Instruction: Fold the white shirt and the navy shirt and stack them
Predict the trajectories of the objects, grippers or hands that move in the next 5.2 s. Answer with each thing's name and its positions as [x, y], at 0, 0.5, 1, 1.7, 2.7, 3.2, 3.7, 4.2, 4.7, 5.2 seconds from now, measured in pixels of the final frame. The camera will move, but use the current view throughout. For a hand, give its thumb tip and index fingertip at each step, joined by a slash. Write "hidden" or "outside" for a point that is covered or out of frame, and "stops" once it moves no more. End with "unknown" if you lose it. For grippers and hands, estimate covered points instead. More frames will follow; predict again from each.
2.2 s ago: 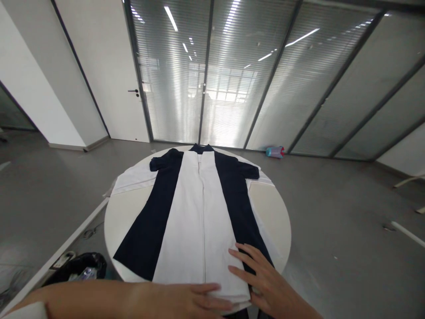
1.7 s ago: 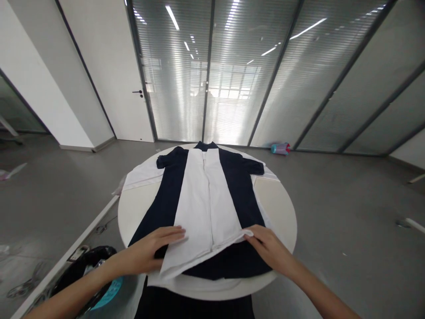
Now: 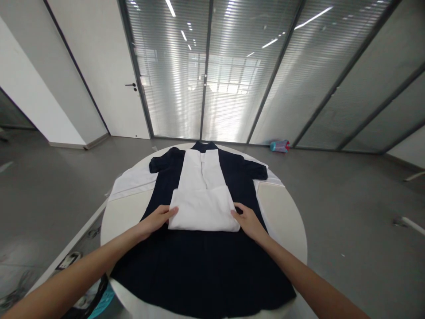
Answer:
white shirt: [203, 195] [203, 196] [203, 196] [201, 197] [204, 200] [204, 201] [203, 203] [204, 200] [203, 206] [204, 206]
left hand: [180, 208]/[179, 220] [178, 216]/[176, 228] [174, 215]/[172, 205] [201, 219]/[204, 201] [185, 160]/[192, 163] [183, 152]/[188, 155] [191, 153]/[192, 152] [182, 153]/[182, 157] [191, 175]/[191, 166] [194, 178]/[192, 166]
right hand: [231, 210]/[227, 208] [235, 215]/[235, 204] [235, 217]/[233, 205] [212, 217]/[214, 200] [222, 162]/[214, 168] [225, 152]/[220, 153] [214, 148]/[216, 148] [226, 155]/[223, 159] [219, 179]/[220, 171] [217, 168]/[217, 170]

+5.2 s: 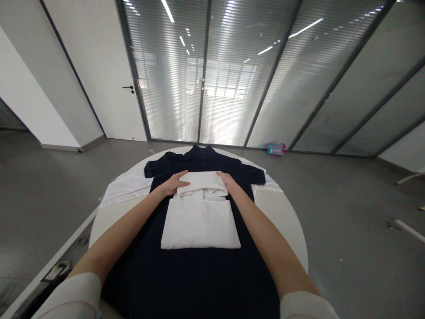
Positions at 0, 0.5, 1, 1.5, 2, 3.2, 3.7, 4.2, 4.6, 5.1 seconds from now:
left hand: [190, 184]/[189, 171] [188, 184]/[187, 173] [186, 189]/[184, 178] [168, 229]/[170, 210] [167, 246]/[174, 227] [189, 196]/[195, 188] [190, 196]/[195, 194] [195, 181]/[198, 175] [190, 178]/[189, 173] [187, 172]/[184, 168]
right hand: [215, 173]/[214, 175] [217, 180]/[218, 181] [220, 189]/[219, 181] [232, 223]/[231, 212] [232, 236]/[229, 219] [212, 196]/[207, 190] [205, 189]/[202, 185] [197, 186]/[200, 177] [214, 178]/[215, 172] [216, 174]/[219, 168]

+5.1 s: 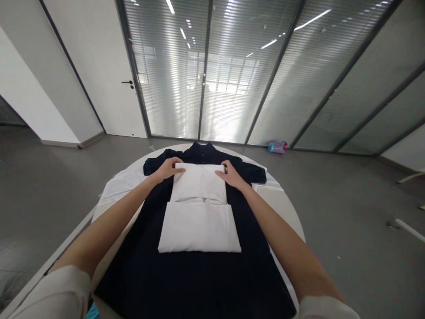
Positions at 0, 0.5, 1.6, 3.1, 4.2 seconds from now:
white shirt: [200, 211] [200, 210] [201, 207] [201, 222] [201, 223]
left hand: [187, 170]/[183, 166] [178, 202]/[181, 176] [181, 198]/[181, 180] [180, 201]/[188, 196] [169, 194]/[181, 192]
right hand: [216, 172]/[219, 166] [219, 204]/[222, 183] [220, 198]/[224, 193] [224, 202]/[215, 197] [240, 204]/[221, 197]

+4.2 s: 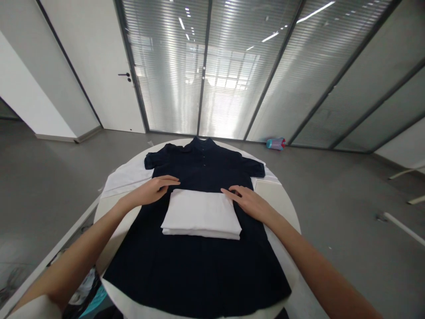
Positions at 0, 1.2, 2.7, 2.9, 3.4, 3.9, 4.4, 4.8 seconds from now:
left hand: [171, 186]/[182, 184] [202, 215]/[204, 196] [217, 235]/[217, 201] [211, 228]/[212, 197] [208, 236]/[210, 200] [196, 213]/[195, 190] [183, 194]/[185, 186] [178, 190]/[177, 191]
right hand: [240, 196]/[221, 189] [209, 203]/[210, 189] [215, 202]/[215, 192] [217, 200]/[216, 191] [203, 213]/[207, 194] [212, 205]/[216, 190] [223, 197]/[220, 188] [224, 197]/[219, 193]

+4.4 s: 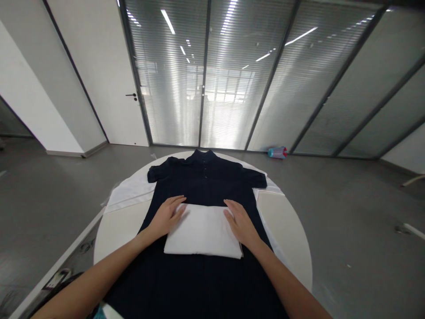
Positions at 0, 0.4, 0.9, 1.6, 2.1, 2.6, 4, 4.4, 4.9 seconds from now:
left hand: [185, 208]/[187, 200] [180, 204]/[180, 204] [181, 204]/[179, 206] [180, 205]/[178, 202] [178, 199]/[177, 198] [150, 183]/[171, 184] [158, 187]/[177, 185] stops
right hand: [225, 211]/[222, 201] [226, 211]/[221, 206] [224, 212]/[220, 208] [224, 213]/[220, 208] [224, 213]/[220, 207] [245, 198]/[225, 192] [251, 196]/[224, 192] [250, 195]/[230, 191] [246, 196]/[227, 194]

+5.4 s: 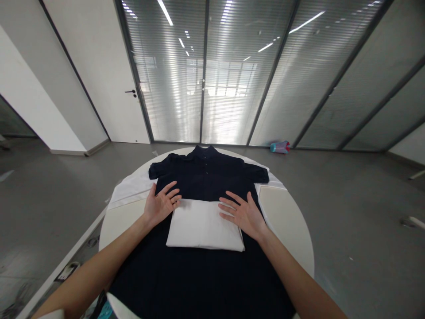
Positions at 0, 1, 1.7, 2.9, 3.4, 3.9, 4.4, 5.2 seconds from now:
white shirt: [205, 224] [205, 224] [205, 224] [205, 224] [202, 223] [195, 215] [188, 209] [198, 216]
navy polo shirt: [203, 255] [203, 255] [203, 255] [203, 255] [201, 254] [194, 243] [186, 236] [193, 238]
right hand: [246, 191]/[227, 192] [246, 192]/[227, 193] [245, 192]/[227, 195] [243, 191]/[225, 190] [216, 214]/[217, 200] [208, 205]/[210, 193] [201, 200]/[204, 188] [219, 205]/[216, 192]

